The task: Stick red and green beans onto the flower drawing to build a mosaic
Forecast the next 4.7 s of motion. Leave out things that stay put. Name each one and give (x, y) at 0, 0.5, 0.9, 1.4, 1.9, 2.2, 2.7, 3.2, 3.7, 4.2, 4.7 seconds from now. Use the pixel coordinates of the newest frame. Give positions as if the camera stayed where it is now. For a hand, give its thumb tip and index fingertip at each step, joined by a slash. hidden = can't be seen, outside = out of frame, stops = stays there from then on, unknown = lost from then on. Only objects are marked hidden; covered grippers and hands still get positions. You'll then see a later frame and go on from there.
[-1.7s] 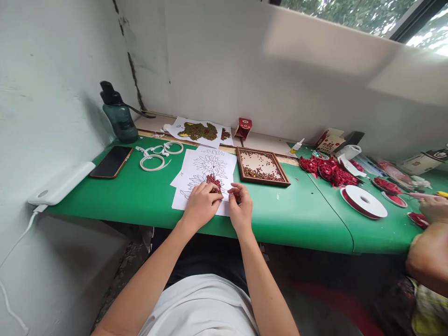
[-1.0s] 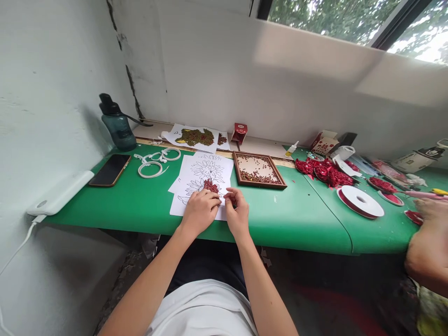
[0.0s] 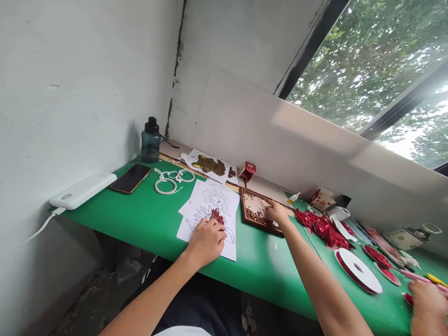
left hand: (221, 237)/(227, 241) (223, 229)/(235, 228) (237, 203)/(246, 205) (223, 221)/(223, 220) (224, 222)/(224, 222) (223, 222)/(225, 221) (221, 219)/(223, 219) (221, 219)/(221, 220) (220, 222)/(222, 222) (221, 223)/(226, 222) (221, 229)/(224, 224)
right hand: (269, 206)/(266, 200) (266, 204)/(263, 205) (265, 200)/(263, 202) (263, 203)/(262, 205) (265, 203)/(263, 204) (265, 204)/(263, 205) (263, 203)/(262, 203) stops

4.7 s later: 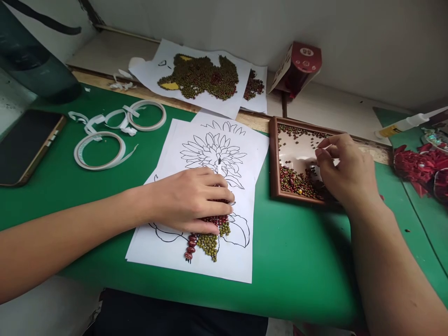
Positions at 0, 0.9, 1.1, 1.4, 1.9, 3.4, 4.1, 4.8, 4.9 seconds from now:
flower drawing sheet with bean mosaic: (202, 189) (213, 178) stops
left hand: (219, 228)/(229, 214) (221, 233)/(245, 200) (222, 231)/(246, 197) (232, 210)/(242, 196) (236, 211)/(242, 218) (217, 210)/(219, 216) (218, 220)/(219, 225) (222, 213)/(224, 216) (222, 213)/(225, 217)
right hand: (318, 154)/(318, 148) (306, 156)/(305, 153) (306, 155)/(306, 153) (248, 204)/(243, 211) (245, 213)/(239, 221) (253, 199)/(251, 200) stops

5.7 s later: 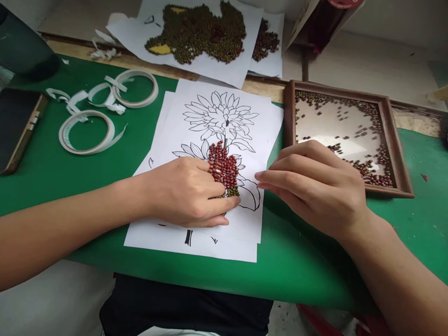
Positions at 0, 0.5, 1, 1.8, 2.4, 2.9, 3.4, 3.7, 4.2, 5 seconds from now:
left hand: (228, 215)/(234, 200) (228, 211)/(229, 200) (227, 206)/(219, 203) (223, 204)/(219, 202) (231, 182)/(229, 180) (241, 199)/(225, 192) (226, 199)/(227, 201) (224, 198)/(222, 199) (222, 197)/(225, 200) (225, 200)/(218, 203)
right hand: (262, 180)/(256, 180) (271, 175)/(257, 182) (269, 185)/(248, 189) (269, 181)/(259, 137) (261, 205)/(253, 149) (253, 198)/(243, 173) (250, 191)/(230, 176) (251, 191)/(232, 173) (247, 193)/(226, 181) (257, 200)/(230, 195)

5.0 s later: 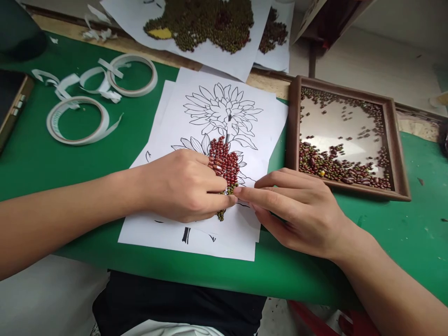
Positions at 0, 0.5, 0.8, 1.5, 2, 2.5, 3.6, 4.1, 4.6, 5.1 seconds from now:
small green bean: hidden hidden hidden hidden hidden hidden (287, 163) (261, 181) (236, 197) (236, 198)
left hand: (225, 198)/(218, 201) (225, 199)/(210, 201) (227, 199)/(209, 200) (228, 200)/(231, 200) (225, 200)/(242, 199) (224, 183)/(269, 174) (223, 177)/(238, 178) (225, 196)/(235, 201) (223, 200)/(234, 201) (222, 199)/(233, 201)
right hand: (258, 199)/(232, 194) (260, 202)/(231, 199) (259, 204)/(231, 201) (336, 146)/(330, 144) (341, 139)/(334, 138) (366, 124)/(360, 139) (297, 163)/(288, 166) (257, 189)/(245, 195) (250, 194)/(237, 199) (252, 196)/(237, 201)

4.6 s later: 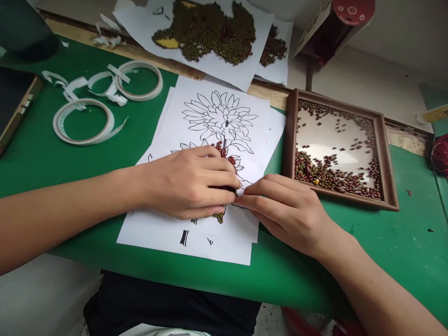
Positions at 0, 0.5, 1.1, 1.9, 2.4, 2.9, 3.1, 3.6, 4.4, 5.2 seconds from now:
left hand: (222, 204)/(232, 206) (221, 203)/(231, 206) (223, 210)/(232, 207) (224, 205)/(238, 206) (224, 212)/(243, 206) (222, 211)/(235, 206) (223, 210)/(239, 202) (224, 208)/(230, 200) (224, 206)/(235, 206) (224, 205)/(236, 204)
right hand: (248, 199)/(235, 203) (249, 201)/(235, 206) (259, 187)/(250, 192) (257, 189)/(247, 192) (261, 186)/(250, 190) (261, 188)/(250, 192) (259, 189)/(249, 194) (245, 197)/(237, 202) (254, 207)/(246, 210) (252, 204)/(238, 202)

